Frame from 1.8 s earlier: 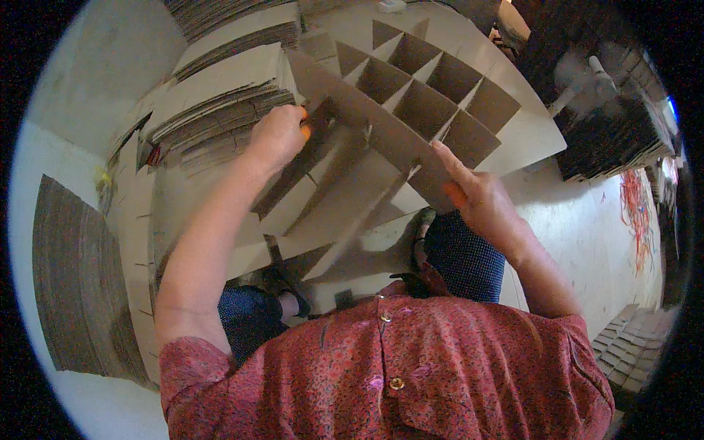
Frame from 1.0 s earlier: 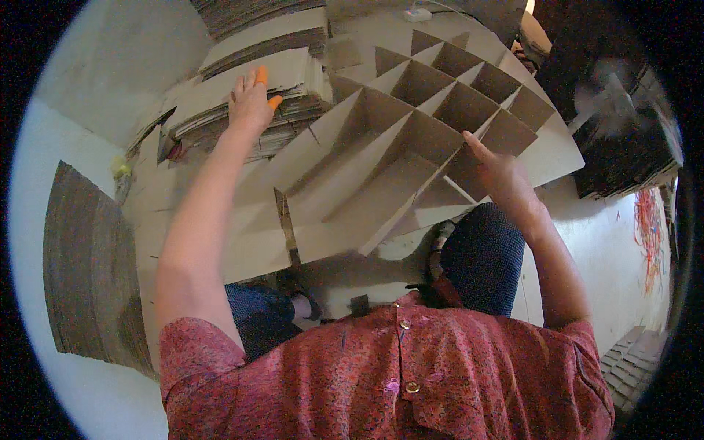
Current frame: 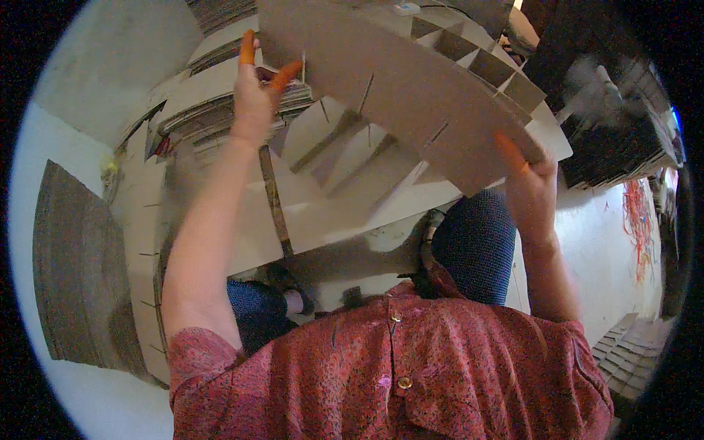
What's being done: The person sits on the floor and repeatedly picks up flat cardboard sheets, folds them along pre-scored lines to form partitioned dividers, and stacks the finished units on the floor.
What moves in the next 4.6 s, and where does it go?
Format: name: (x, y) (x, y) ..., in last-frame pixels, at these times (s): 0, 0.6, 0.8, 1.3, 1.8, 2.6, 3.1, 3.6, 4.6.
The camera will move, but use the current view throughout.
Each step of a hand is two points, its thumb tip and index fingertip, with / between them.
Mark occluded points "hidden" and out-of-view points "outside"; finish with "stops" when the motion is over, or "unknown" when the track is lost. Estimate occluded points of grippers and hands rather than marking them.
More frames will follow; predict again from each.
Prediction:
cardboard divider grid: (445, 53) (445, 53) (428, 104) (428, 101) (452, 110) (449, 110) (476, 138) (620, 285) (544, 297)
short slotted cardboard strip: (391, 93) (379, 132) (373, 128) (376, 138) (376, 163) (392, 165) hidden hidden hidden
left hand: (300, 66)/(285, 54) (294, 104)/(283, 95) (347, 165)/(340, 153) (335, 148)/(323, 133) (292, 141)/(290, 130) (330, 115)/(338, 111) (384, 179)/(381, 147) (363, 194)/(357, 170) (365, 196)/(358, 172)
right hand: (491, 141)/(485, 126) (456, 190)/(466, 147) (458, 190)/(443, 150) (461, 199)/(436, 161) (416, 199)/(402, 170) (438, 124)/(457, 124) (467, 173)/(477, 142) (590, 302)/(602, 294) (480, 197)/(482, 188)

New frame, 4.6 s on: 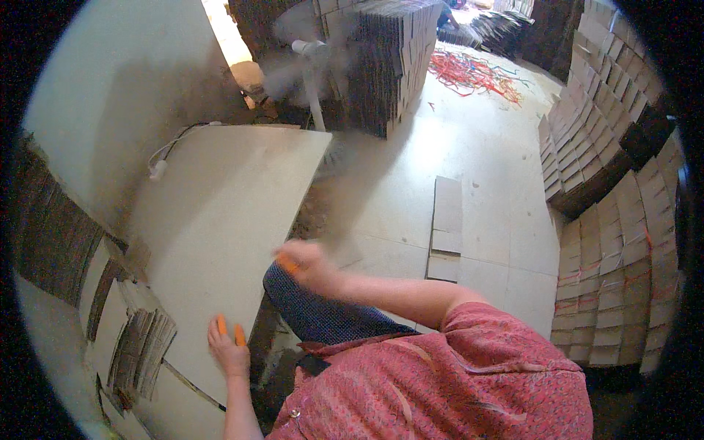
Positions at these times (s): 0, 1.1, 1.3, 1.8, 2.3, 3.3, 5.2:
right hand: (282, 264)/(279, 256) (277, 356)/(275, 347) (280, 355)/(276, 346) (282, 349)/(279, 346) (281, 351)/(278, 347) (281, 354)/(278, 348) outside

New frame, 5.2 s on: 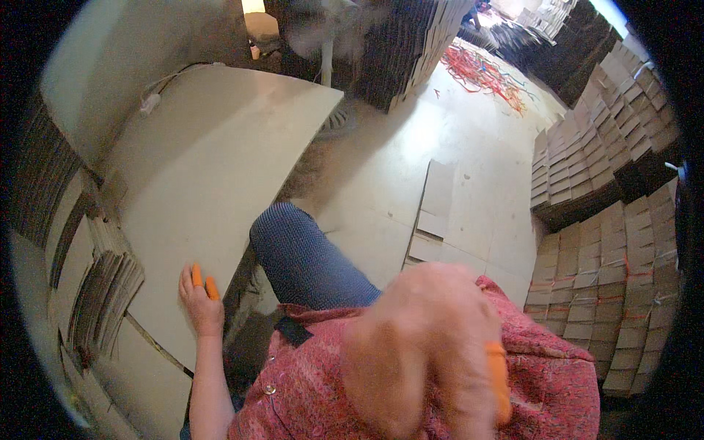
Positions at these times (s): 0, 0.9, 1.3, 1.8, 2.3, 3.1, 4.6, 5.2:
left hand: (208, 279)/(194, 265) (208, 279)/(193, 266) (209, 278)/(194, 265) (256, 296)/(254, 284) (276, 310)/(278, 310) (275, 312)/(279, 313) unknown
right hand: (512, 410)/outside (242, 285)/(240, 296) (237, 298)/(241, 306) (258, 340)/(261, 334) (266, 344)/(268, 337) (267, 349)/(268, 341) (262, 336)/(262, 328) (256, 344)/(254, 336)

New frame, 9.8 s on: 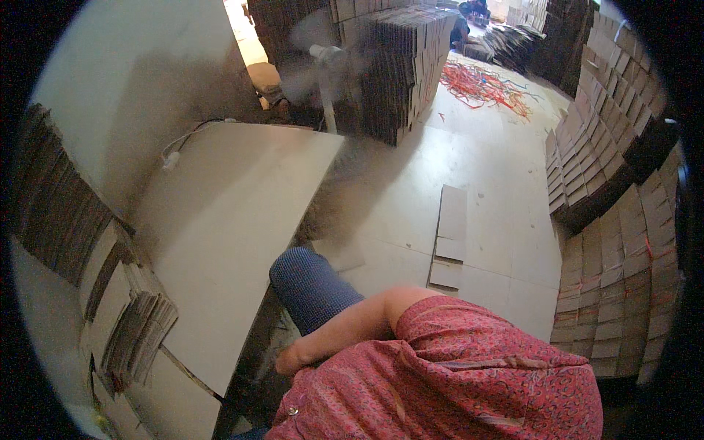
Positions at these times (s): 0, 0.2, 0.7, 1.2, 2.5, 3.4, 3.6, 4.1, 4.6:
short slotted cardboard strip: hidden hidden (74, 344) (109, 313) (184, 327) (184, 332) (189, 333) (177, 327) (162, 334)
long slotted cardboard strip: hidden hidden hidden hidden outside (241, 392) (240, 376) (249, 405) (235, 396)
long slotted cardboard strip: hidden hidden hidden hidden hidden (139, 435) (139, 435) outside (178, 423)
right hand: (292, 376)/(289, 370) (297, 379)/(293, 374) (343, 375)/(346, 365) (306, 373)/(307, 362) (257, 311)/(250, 300) (236, 314)/(241, 314) (236, 315)/(229, 297) (196, 312)/(196, 306) (198, 318)/(196, 315)

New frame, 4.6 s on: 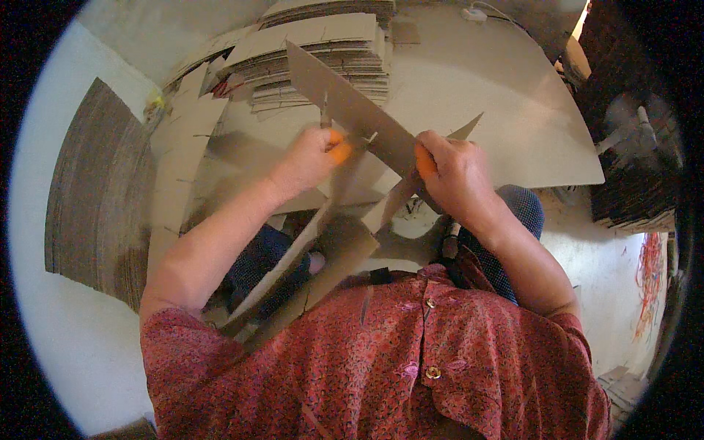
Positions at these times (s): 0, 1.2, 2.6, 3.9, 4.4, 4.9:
short slotted cardboard strip: (368, 119) (359, 116) (490, 77) (530, 109) (529, 119) (522, 118)
long slotted cardboard strip: (352, 242) (374, 253) (438, 185) (427, 209) (467, 184) (445, 195)
long slotted cardboard strip: (308, 236) (309, 223) (495, 149) (504, 160) (572, 148) (533, 162)
long slotted cardboard strip: (179, 165) (258, 223) (449, 140) (418, 141) (467, 127) (431, 125)
short slotted cardboard strip: (303, 35) (303, 35) (374, 32) (465, 116) (459, 117) (466, 125)
left hand: (346, 149)/(343, 151) (291, 137)/(288, 138) (425, 70)/(433, 50) (358, 143)/(352, 131) (477, 180)/(463, 159) (435, 141)/(426, 135)
right hand: (423, 152)/(424, 147) (429, 163)/(415, 133) (512, 68)/(503, 66) (546, 173)/(542, 166) (532, 184)/(533, 175) (527, 184)/(528, 177)

